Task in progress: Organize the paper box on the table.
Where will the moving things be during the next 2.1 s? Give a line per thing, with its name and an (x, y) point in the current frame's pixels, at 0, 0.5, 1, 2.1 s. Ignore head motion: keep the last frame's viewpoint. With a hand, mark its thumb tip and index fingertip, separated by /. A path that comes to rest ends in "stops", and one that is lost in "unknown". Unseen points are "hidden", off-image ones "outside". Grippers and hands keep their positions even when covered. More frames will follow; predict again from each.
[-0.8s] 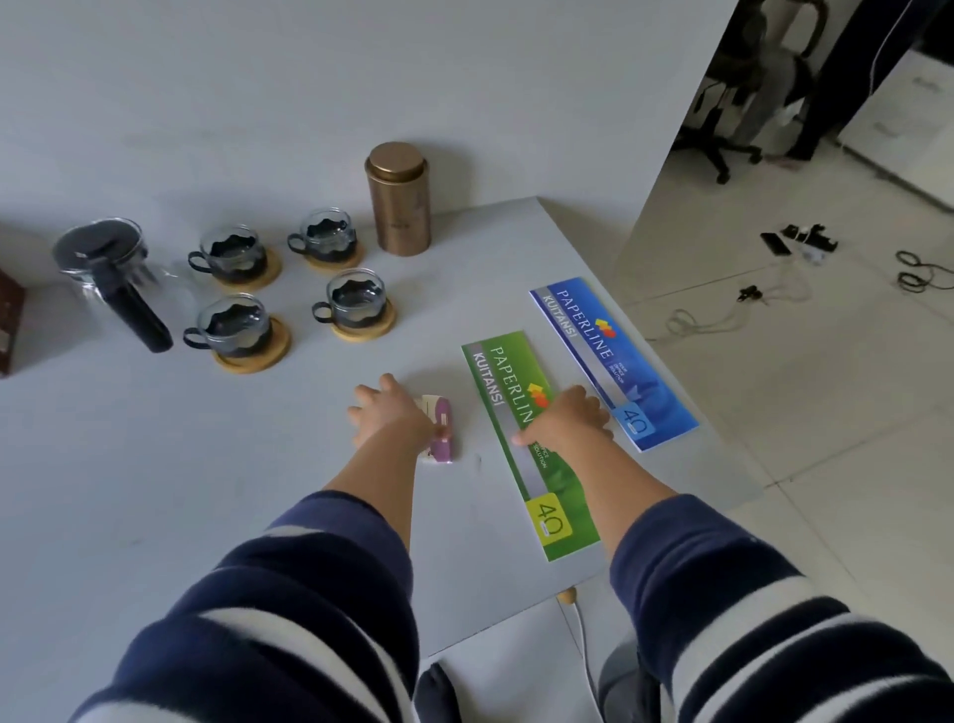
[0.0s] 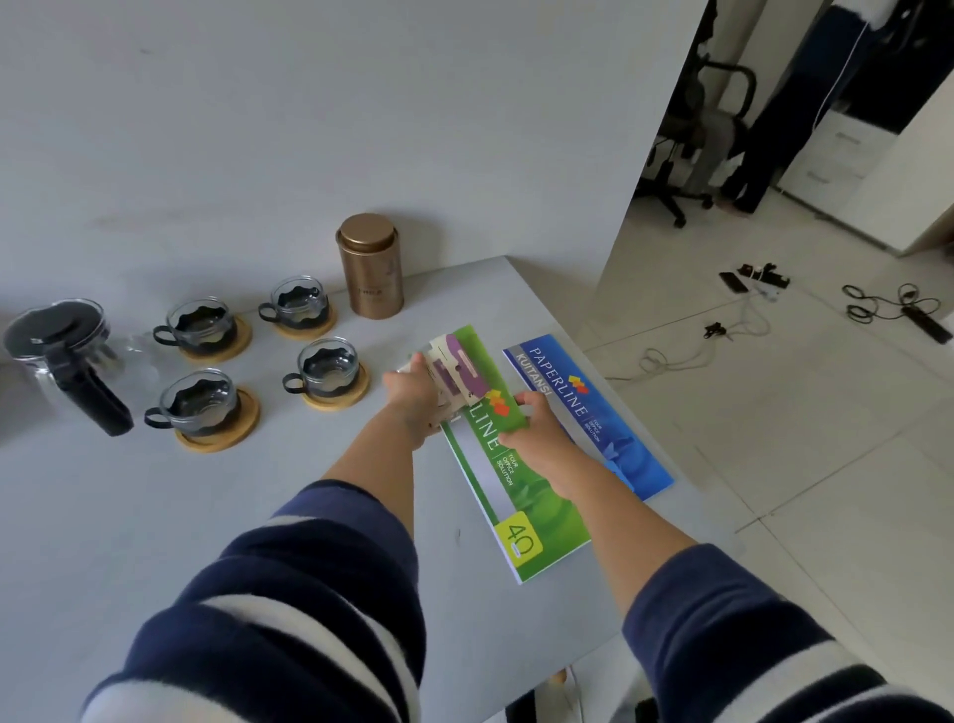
small purple and cream box: (450, 376) (466, 341) (447, 310) (467, 272)
green Paperline receipt book: (504, 455) (491, 417) (478, 390) (489, 335)
blue Paperline receipt book: (589, 416) (577, 421) (536, 360) (485, 259)
left hand: (412, 354)/(420, 381) (441, 317)/(440, 339) (426, 291)/(429, 311) (437, 259)/(436, 275)
right hand: (507, 439)/(509, 406) (547, 383)/(579, 355) (518, 324)/(513, 323) (487, 278)/(489, 270)

